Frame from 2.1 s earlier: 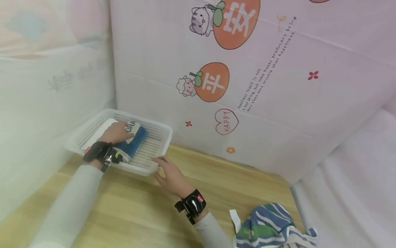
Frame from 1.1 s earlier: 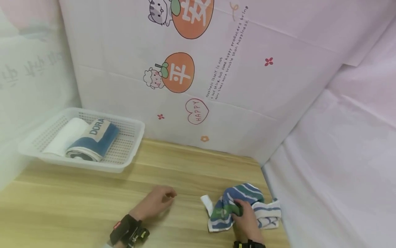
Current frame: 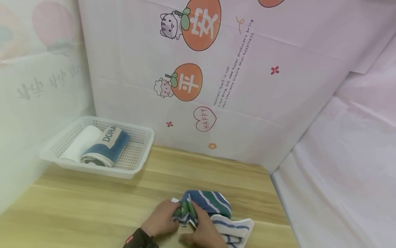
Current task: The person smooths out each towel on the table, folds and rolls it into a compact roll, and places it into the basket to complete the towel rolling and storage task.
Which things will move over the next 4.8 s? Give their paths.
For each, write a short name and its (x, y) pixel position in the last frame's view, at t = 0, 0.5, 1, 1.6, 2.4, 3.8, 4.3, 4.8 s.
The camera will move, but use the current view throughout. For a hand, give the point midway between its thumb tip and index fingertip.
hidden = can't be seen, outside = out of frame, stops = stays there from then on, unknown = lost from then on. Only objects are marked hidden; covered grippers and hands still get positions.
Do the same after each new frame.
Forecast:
blue, green and white striped towel: (210, 212) (196, 204) (196, 202) (202, 206) (210, 171) (199, 195) (195, 198) (197, 198)
left hand: (184, 217) (168, 191) (181, 209) (170, 195) (170, 138) (168, 178) (166, 181) (167, 175)
right hand: (190, 214) (208, 208) (212, 199) (231, 216) (262, 174) (250, 231) (240, 192) (238, 184)

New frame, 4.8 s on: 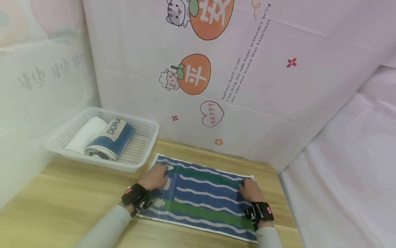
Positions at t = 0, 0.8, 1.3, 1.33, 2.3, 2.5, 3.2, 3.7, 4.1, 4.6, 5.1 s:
blue, green and white striped towel: (200, 196) (201, 199) (202, 200) (202, 200) (204, 194) (204, 197) (205, 198) (204, 199) (204, 199) (215, 199) (224, 199)
left hand: (171, 172) (172, 163) (172, 160) (172, 159) (162, 177) (160, 182) (153, 200) (168, 192) (171, 191) (180, 189) (183, 188)
right hand: (244, 183) (244, 181) (254, 184) (254, 184) (257, 201) (262, 205) (259, 221) (250, 213) (249, 213) (261, 212) (279, 208)

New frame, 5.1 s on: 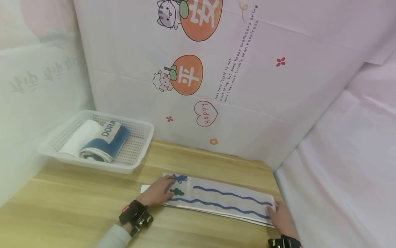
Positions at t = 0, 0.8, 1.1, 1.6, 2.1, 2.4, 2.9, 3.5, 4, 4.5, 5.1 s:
blue, green and white striped towel: (219, 198) (215, 199) (207, 197) (199, 193) (192, 185) (188, 190) (186, 191) (191, 191) (187, 189) stops
left hand: (178, 188) (182, 183) (188, 182) (188, 194) (178, 181) (170, 184) (186, 196) (187, 186) (183, 180) (181, 216) (184, 216)
right hand: (274, 205) (259, 194) (230, 181) (180, 195) (188, 195) (202, 196) (208, 198) (204, 215) (194, 219) (189, 222) (191, 213)

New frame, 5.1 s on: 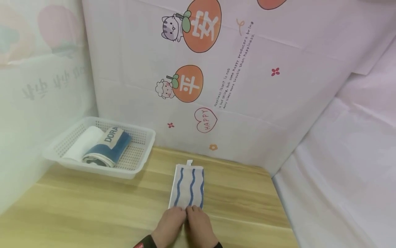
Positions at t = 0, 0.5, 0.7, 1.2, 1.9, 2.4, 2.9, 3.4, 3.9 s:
blue, green and white striped towel: (187, 191) (184, 192) (184, 192) (185, 193) (187, 192) (184, 200) (186, 197) (184, 201) (184, 201)
left hand: (186, 219) (184, 214) (184, 211) (186, 211) (185, 205) (183, 211) (185, 205) stops
right hand: (192, 216) (192, 215) (191, 215) (190, 212) (193, 209) (190, 211) (192, 212) (191, 206) (189, 207)

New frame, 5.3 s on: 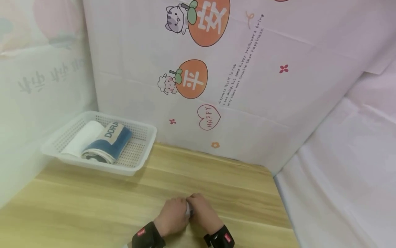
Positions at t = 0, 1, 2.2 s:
blue, green and white striped towel: (188, 209) (170, 177) hidden
left hand: (189, 210) (171, 184) unknown
right hand: (192, 209) (172, 176) unknown

